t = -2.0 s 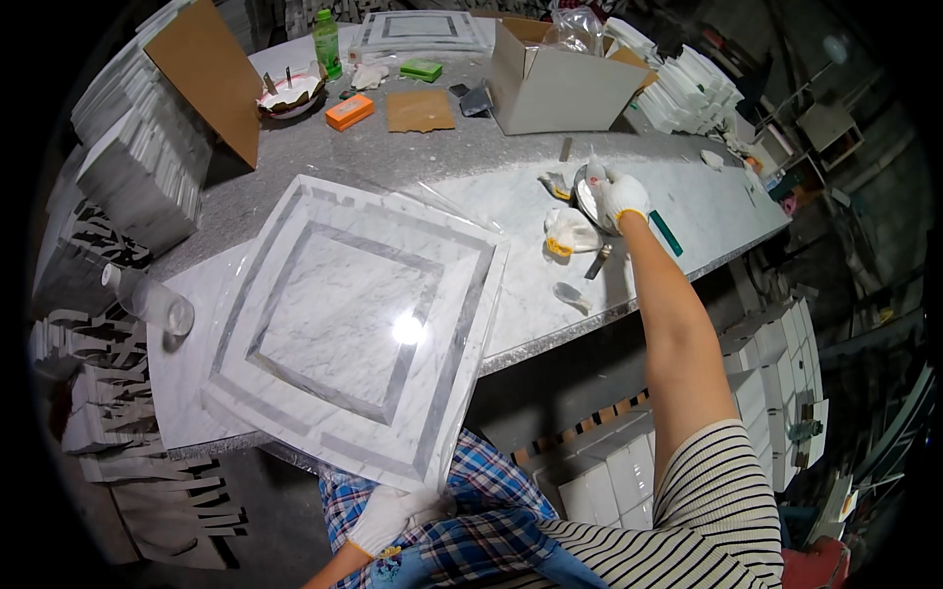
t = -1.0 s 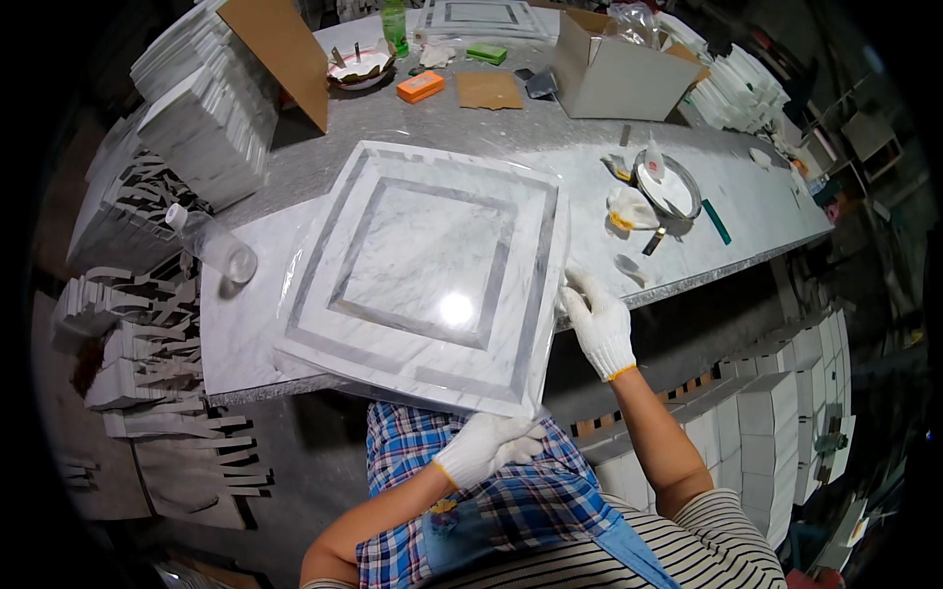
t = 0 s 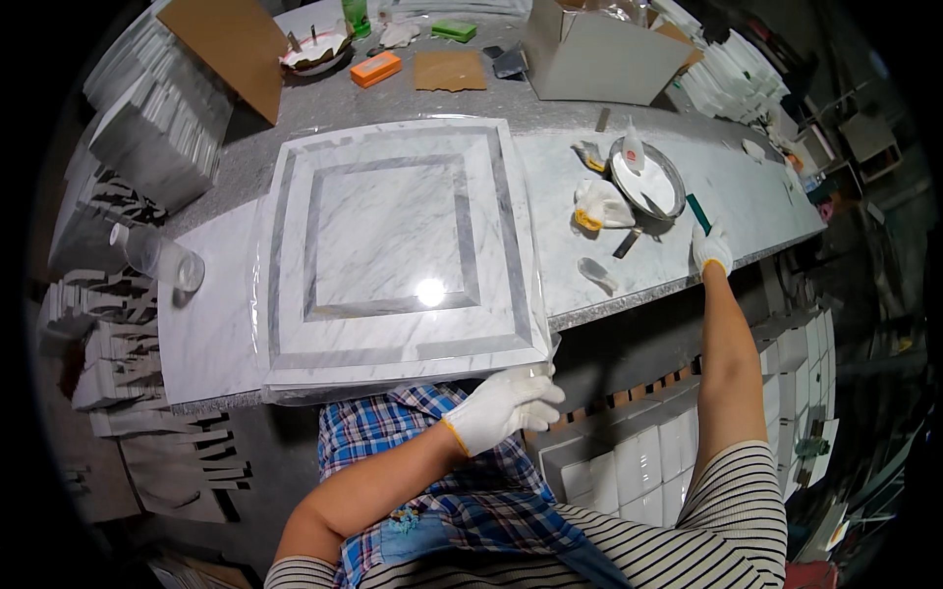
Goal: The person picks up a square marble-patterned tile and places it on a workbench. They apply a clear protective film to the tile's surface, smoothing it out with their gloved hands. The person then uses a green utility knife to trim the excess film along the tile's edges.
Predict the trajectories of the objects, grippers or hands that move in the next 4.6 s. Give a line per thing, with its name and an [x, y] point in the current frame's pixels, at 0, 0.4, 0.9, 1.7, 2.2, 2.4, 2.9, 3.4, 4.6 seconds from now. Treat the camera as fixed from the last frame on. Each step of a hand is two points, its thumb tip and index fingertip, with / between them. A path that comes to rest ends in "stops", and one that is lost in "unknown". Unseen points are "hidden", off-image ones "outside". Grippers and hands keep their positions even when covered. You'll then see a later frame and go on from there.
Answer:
green plastic blade case: [698, 214] [697, 227] [594, 301] [352, 460] [352, 436] [332, 449] [391, 467] [383, 468] [395, 467]
left hand: [541, 383]/[552, 380] [512, 433]/[526, 437] [479, 443]/[489, 410] [372, 469]/[377, 455] [357, 444]/[373, 422] [350, 437]/[366, 425] [417, 469]/[426, 475] stops
right hand: [696, 227]/[719, 220] [697, 236]/[706, 245] [601, 330]/[598, 321] [378, 441]/[371, 403] [393, 445]/[391, 401] [386, 460]/[374, 432] [412, 404]/[403, 370] [405, 439]/[394, 431] [406, 432]/[404, 417]

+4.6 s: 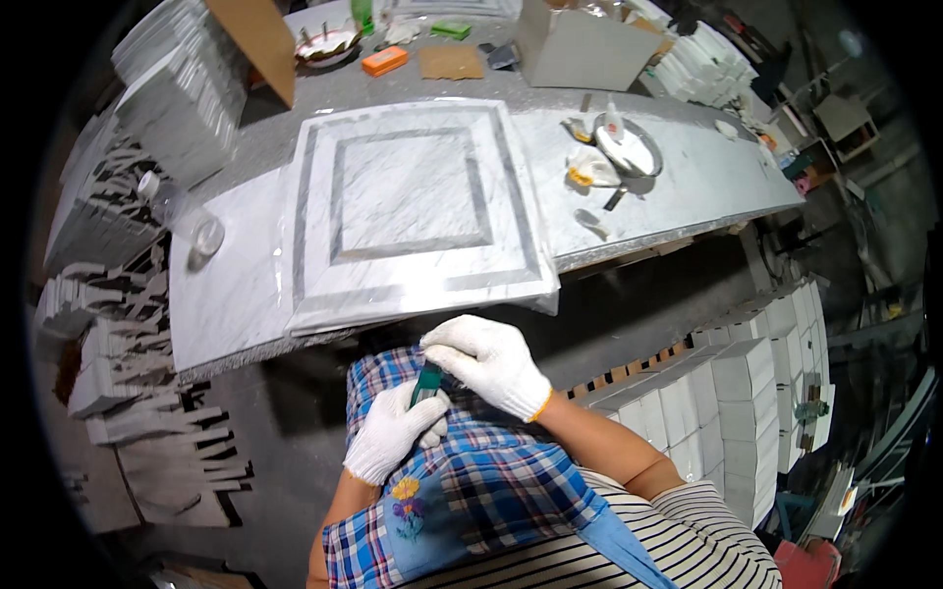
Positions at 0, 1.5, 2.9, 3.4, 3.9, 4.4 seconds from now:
green plastic blade case: [424, 387] [431, 384] [435, 384] [442, 382] [374, 342] [265, 149]
long metal utility blade: hidden [465, 337] [459, 323] [436, 357] [472, 315] [482, 322]
left hand: [443, 399]/[444, 409] [453, 394]/[447, 409] [452, 397]/[457, 404] [461, 397]/[464, 403] [368, 333]/[400, 343] [273, 158]/[264, 162]
right hand: [434, 352]/[430, 342] [483, 306]/[483, 306] [489, 297]/[484, 294] [451, 344]/[447, 337] [508, 287]/[500, 289] [521, 296]/[513, 303]

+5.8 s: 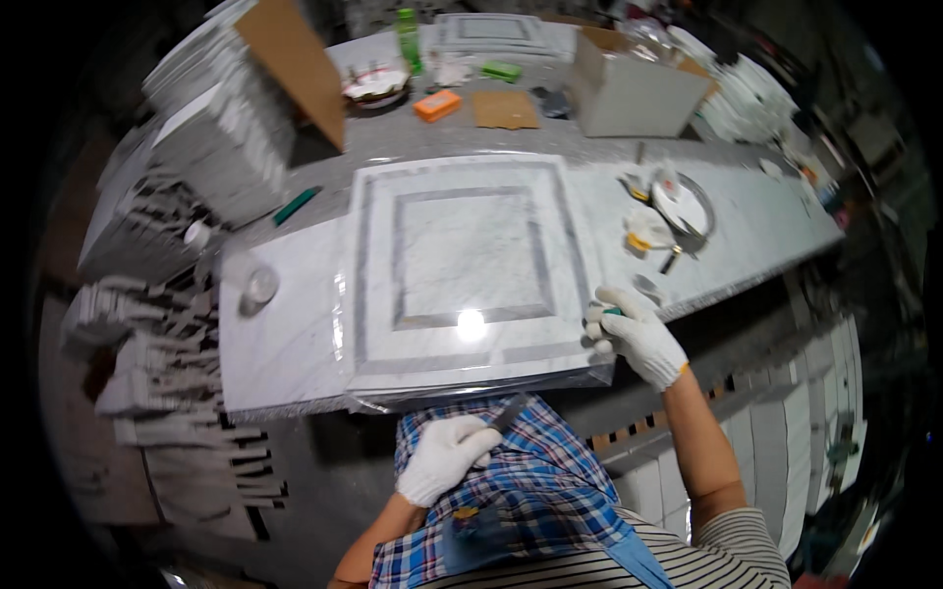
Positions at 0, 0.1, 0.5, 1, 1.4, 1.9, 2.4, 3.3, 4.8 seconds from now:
square marble tile with grey inlay on clear film: [469, 256] [469, 256] [469, 256] [469, 256] [469, 256] [469, 256] [467, 261] [471, 253] [505, 264]
long metal utility blade: [507, 415] [508, 425] [505, 426] [458, 434] [501, 477] [504, 478] [552, 357] [624, 306] [540, 293]
small green case cap: [611, 311] [582, 269] [426, 90] stops
left hand: [496, 434]/[495, 442] [496, 444]/[496, 453] [492, 448]/[492, 454] [469, 448]/[471, 446] [490, 492]/[493, 485] [474, 497]/[476, 497] [352, 396]/[366, 407] [350, 358]/[349, 369] [313, 339]/[301, 331]
right hand: [604, 315]/[597, 294] [574, 311]/[565, 294] [336, 200]/[350, 163] [439, 420]/[430, 404] [510, 477]/[512, 466] [527, 472]/[529, 459] [571, 374]/[562, 366] [631, 325]/[631, 320] [554, 318]/[557, 304]

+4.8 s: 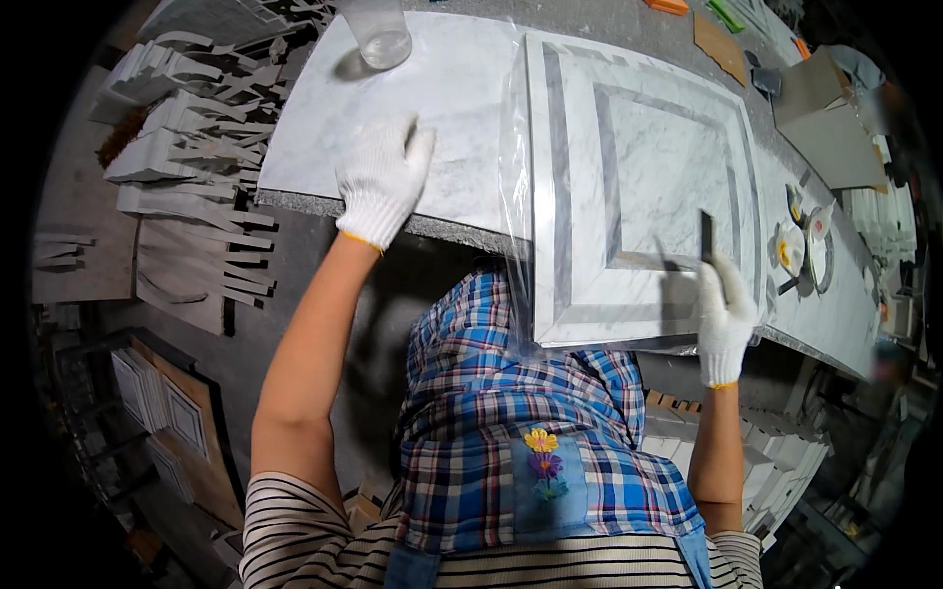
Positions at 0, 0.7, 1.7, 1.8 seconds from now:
long metal utility blade: [706, 237] [605, 232] [712, 279] [720, 285]
left hand: [428, 136]/[413, 121] [426, 133]/[414, 124] [501, 88]/[490, 71] [513, 91]/[501, 73]
right hand: [707, 271]/[711, 258] [621, 265]/[621, 243] [708, 309]/[708, 305] [716, 314]/[716, 309]

